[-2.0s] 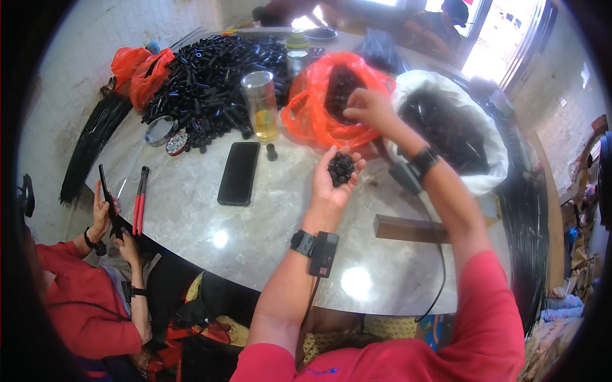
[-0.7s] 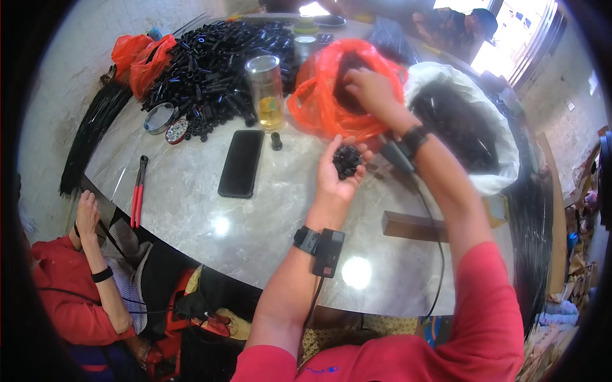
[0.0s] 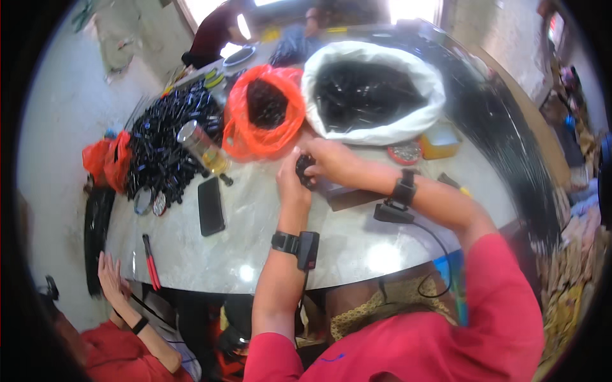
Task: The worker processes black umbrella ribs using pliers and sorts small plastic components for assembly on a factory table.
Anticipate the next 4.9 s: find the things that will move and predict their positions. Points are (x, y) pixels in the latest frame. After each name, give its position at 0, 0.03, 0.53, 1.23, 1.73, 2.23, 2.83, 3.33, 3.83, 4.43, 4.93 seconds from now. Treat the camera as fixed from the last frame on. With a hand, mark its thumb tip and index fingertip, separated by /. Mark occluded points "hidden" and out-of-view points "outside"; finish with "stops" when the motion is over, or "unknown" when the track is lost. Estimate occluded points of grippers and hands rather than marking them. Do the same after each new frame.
handful of small black plastic caps: (304, 170) (309, 169) (330, 167) (325, 171) stops
left hand: (294, 147)/(301, 150) (299, 147)/(306, 150) (320, 142)/(325, 146) (289, 135)/(289, 127) (301, 150)/(294, 143) (292, 142)/(292, 135) (280, 142)/(297, 140) (288, 145)/(298, 145) (277, 141)/(297, 141) (288, 144)/(299, 147) (285, 143)/(298, 144)
right hand: (311, 170)/(309, 154) (314, 170)/(314, 155) (329, 174)/(324, 156) (287, 99)/(284, 97) (290, 116)/(284, 109) (287, 111)/(285, 108) (285, 136)/(283, 132) (277, 104)/(273, 101) (285, 140)/(286, 134) (280, 113)/(278, 111) (287, 110)/(284, 102)

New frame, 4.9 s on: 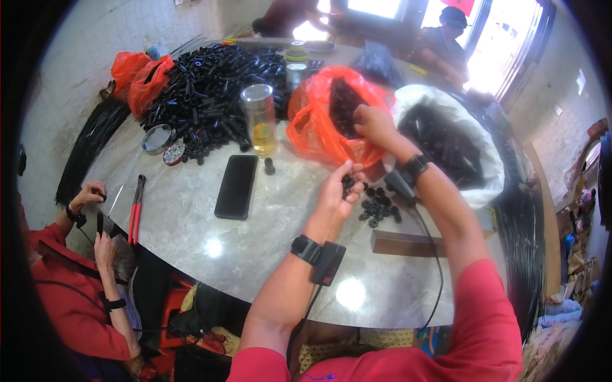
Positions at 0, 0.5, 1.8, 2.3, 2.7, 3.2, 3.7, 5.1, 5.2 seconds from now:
right hand: (356, 126)/(356, 118) (347, 133)/(345, 122) (349, 123)/(349, 116) (350, 137)/(350, 135) (343, 124)/(343, 117) (350, 171)/(348, 163) (346, 133)/(342, 126) (337, 110)/(339, 101) (335, 110)/(338, 101)

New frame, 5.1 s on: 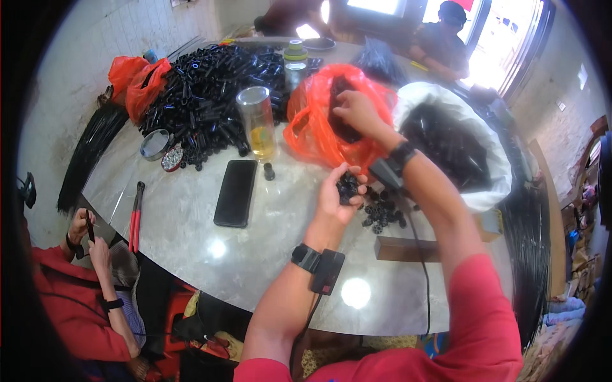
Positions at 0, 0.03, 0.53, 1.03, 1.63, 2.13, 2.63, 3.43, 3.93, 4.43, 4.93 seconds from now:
right hand: (336, 110)/(339, 101) (335, 110)/(337, 101) (334, 113)/(337, 106) (357, 178)/(357, 167) (335, 115)/(335, 106) (328, 107)/(328, 101) (344, 148)/(347, 142) (352, 113)/(352, 110) (352, 119)/(354, 114) (354, 179)/(350, 169) (344, 116)/(344, 107)

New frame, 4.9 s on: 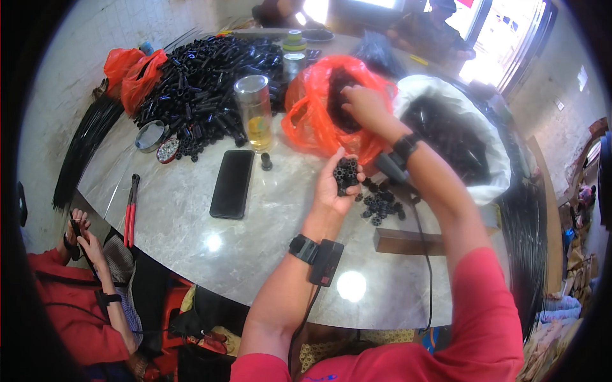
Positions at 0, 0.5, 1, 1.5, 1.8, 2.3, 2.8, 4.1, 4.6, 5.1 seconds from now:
handful of small black plastic caps: (345, 175) (344, 176) (365, 183) hidden hidden hidden hidden hidden hidden hidden
handful of small black plastic caps: hidden hidden hidden hidden hidden hidden hidden (360, 183) (351, 176) (341, 174)
left hand: (340, 149)/(352, 157) (339, 149)/(350, 157) (361, 157)/(365, 162) (395, 171)/(391, 177) (372, 157)/(378, 158) (353, 148)/(366, 151) (357, 153)/(369, 156) (360, 155)/(371, 165) (350, 152)/(357, 149) (341, 154)/(343, 148)
right hand: (345, 106)/(346, 97) (352, 109)/(354, 98) (374, 191)/(376, 176) (394, 157)/(395, 155) (344, 112)/(345, 106) (347, 113)/(347, 103) (349, 117)/(349, 111) (348, 128)/(348, 122) (350, 141)/(349, 139) (346, 130)/(355, 121)

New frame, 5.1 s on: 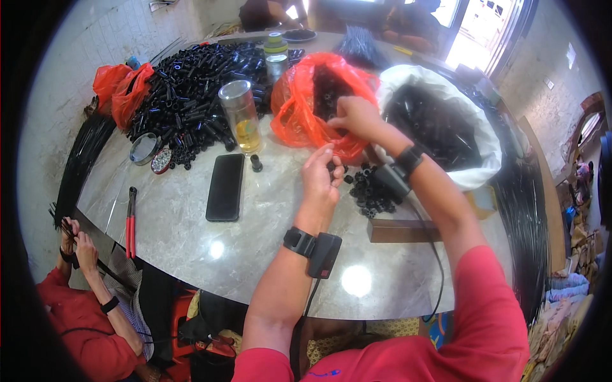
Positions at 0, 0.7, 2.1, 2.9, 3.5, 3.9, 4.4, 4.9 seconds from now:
handful of small black plastic caps: (331, 169) (337, 175) (341, 176) (342, 174) (343, 173) (342, 174) stops
left hand: (329, 150)/(331, 144) (328, 145)/(348, 151) (334, 147)/(349, 155) (338, 149)/(349, 156) (338, 148)/(350, 155) (332, 146)/(346, 150) stops
right hand: (333, 126)/(341, 116) (331, 115)/(334, 111) (348, 156)/(347, 152) (336, 127)/(334, 120) (330, 116)/(330, 113) (345, 155)/(345, 153) (344, 117)/(348, 113) (341, 117)/(342, 117)

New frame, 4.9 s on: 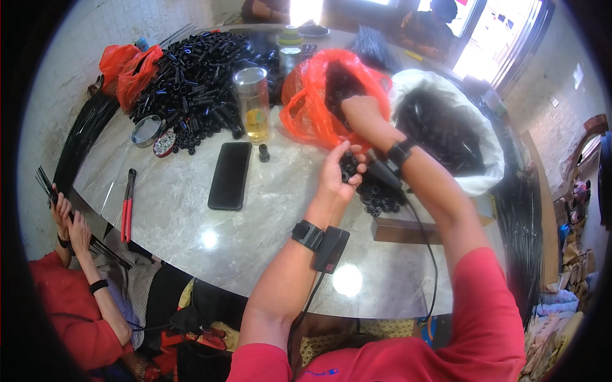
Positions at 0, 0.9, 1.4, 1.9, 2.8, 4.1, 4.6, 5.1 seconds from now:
left hand: (346, 141)/(357, 148) (344, 140)/(357, 145) (340, 141)/(349, 144) (344, 141)/(354, 147) (334, 139)/(346, 141) stops
right hand: (352, 115)/(353, 114) (352, 110)/(356, 105) (353, 163)/(349, 155) (346, 123)/(346, 117) (347, 145)/(345, 137) (333, 93)/(331, 88) (357, 131)/(356, 128) (346, 128)/(347, 125)

